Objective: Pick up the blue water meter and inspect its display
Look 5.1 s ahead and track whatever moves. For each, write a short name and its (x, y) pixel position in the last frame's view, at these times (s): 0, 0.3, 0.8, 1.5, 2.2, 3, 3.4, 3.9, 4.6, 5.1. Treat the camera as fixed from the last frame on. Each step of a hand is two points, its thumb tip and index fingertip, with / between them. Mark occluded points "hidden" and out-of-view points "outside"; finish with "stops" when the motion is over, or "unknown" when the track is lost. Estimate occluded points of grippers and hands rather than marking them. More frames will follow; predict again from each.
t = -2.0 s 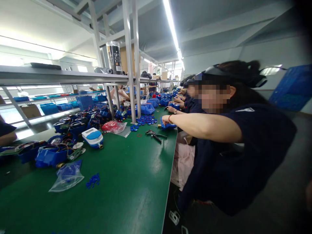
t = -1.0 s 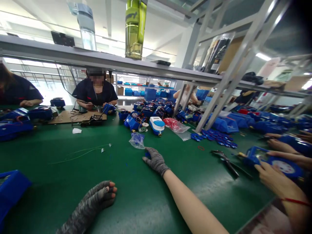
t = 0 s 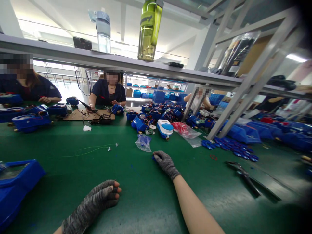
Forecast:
right hand: (156, 156)/(154, 154) (162, 166)/(159, 153) (156, 163)/(157, 152) (162, 154)/(160, 149) (164, 160)/(162, 153) (163, 163)/(161, 156) (163, 162)/(162, 159) (164, 158)/(163, 158) (164, 158)/(163, 157) (165, 157)/(163, 153)

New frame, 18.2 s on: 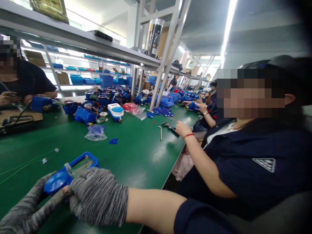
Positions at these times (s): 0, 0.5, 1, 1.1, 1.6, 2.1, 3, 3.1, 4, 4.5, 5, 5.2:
blue water meter: (76, 174) (77, 176) (79, 184) (91, 183) (81, 190) (80, 192) (80, 192) (79, 192) (82, 191) (83, 191) (92, 186) (96, 191)
right hand: (67, 198)/(72, 193) (65, 217)/(65, 206) (89, 195)/(85, 182) (111, 155)/(108, 150) (120, 139)/(119, 138) (121, 139)/(122, 139) (111, 147)/(110, 147) (105, 156)/(104, 156) (102, 164)/(99, 162) (95, 161)/(95, 162) (115, 168)/(113, 164) (125, 142)/(123, 138)

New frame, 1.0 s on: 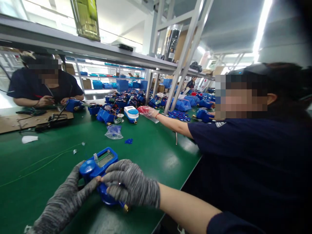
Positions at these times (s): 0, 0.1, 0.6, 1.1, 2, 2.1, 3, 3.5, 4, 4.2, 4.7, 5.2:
blue water meter: (103, 172) (110, 175) (104, 178) (103, 180) (103, 180) (102, 180) (104, 180) (104, 180) (112, 178) (115, 182) (114, 174) (113, 174)
right hand: (110, 183)/(107, 172) (128, 153)/(125, 148) (135, 139)/(133, 138) (136, 140)/(136, 140) (127, 146)/(126, 145) (122, 153)/(121, 153) (120, 160)/(117, 158) (114, 156)/(113, 158) (131, 165)/(129, 162) (139, 143)/(137, 139) (134, 138)/(131, 138) (135, 139)/(135, 139)

